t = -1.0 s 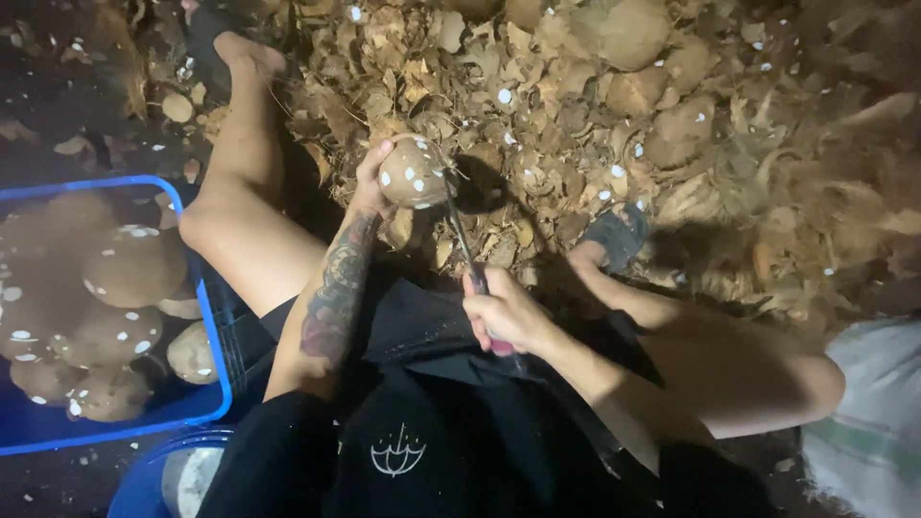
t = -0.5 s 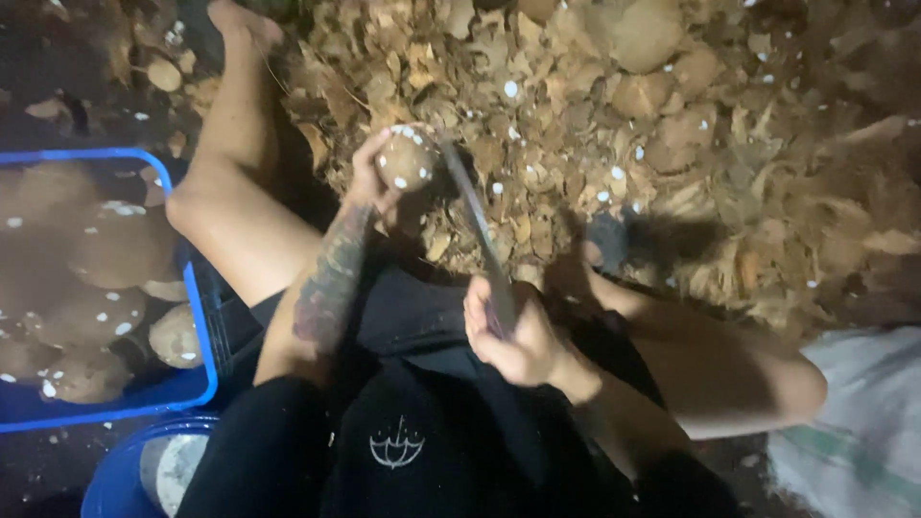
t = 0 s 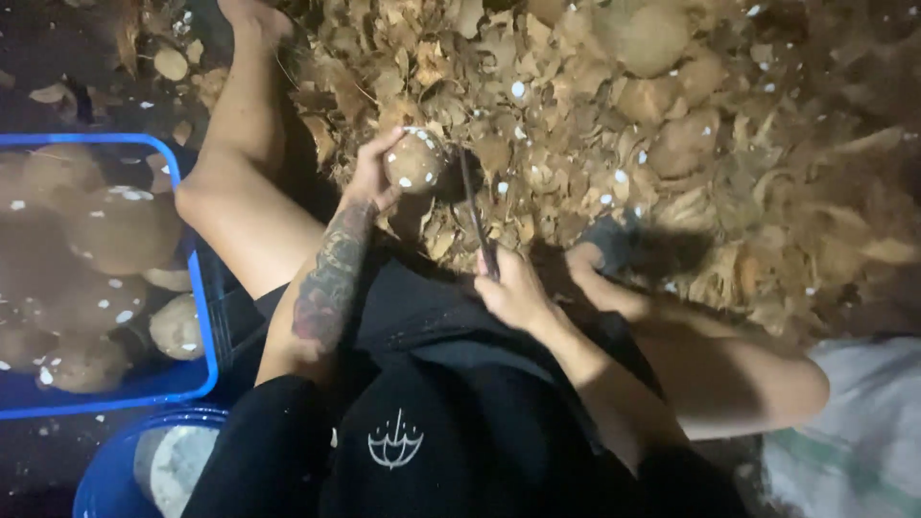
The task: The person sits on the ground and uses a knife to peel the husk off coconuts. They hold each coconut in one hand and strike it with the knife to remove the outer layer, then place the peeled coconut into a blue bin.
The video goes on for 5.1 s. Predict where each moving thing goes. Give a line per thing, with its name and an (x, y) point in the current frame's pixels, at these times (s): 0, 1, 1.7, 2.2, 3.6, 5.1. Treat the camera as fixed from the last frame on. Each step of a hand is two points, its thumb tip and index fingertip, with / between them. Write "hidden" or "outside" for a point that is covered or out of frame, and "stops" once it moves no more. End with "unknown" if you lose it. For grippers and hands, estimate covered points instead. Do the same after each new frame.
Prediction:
brown coconut with white spots: (413, 160) (423, 164) (399, 145) (428, 175) (418, 163) outside
curved knife with purple handle: (478, 223) (467, 226) (566, 199) (470, 218) (498, 219) outside
left hand: (405, 127)/(420, 137) (413, 142)/(427, 146) (355, 122)/(401, 105) (419, 154)/(433, 132) (401, 135)/(425, 136) outside
right hand: (481, 278)/(488, 279) (466, 276)/(473, 284) (514, 293)/(527, 296) (470, 261)/(476, 275) (499, 260)/(507, 269) (229, 510)/(225, 508)

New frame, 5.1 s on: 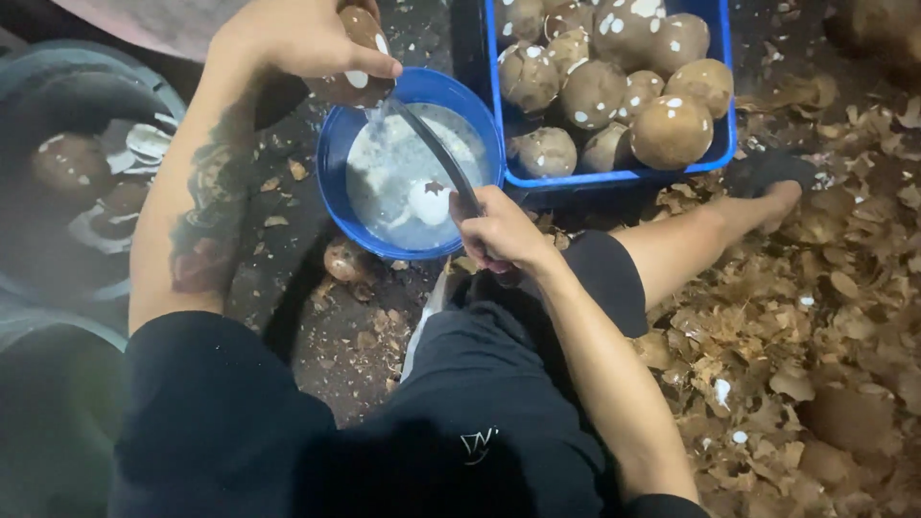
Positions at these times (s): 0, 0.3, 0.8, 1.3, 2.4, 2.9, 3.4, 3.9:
brown coconut with white spots: (354, 60) (381, 65) (394, 70) (415, 70) (706, 358) (687, 350) (689, 352) (672, 348)
curved knife with purple handle: (458, 178) (462, 182) (466, 190) (498, 189) (643, 386) (645, 415) (622, 371) (688, 416)
left hand: (398, 71)/(374, 31) (414, 95)/(396, 37) (420, 95)/(392, 34) (439, 36)/(410, 37) (754, 354)/(721, 361) (727, 337)/(705, 349) (725, 340)/(705, 352) (714, 337)/(690, 349)
right hand: (467, 239)/(477, 239) (467, 242)/(477, 239) (470, 249)/(479, 250) (493, 244)/(498, 241) (609, 406)/(622, 404) (608, 429)/(642, 436) (595, 404)/(613, 401) (649, 410)/(659, 423)

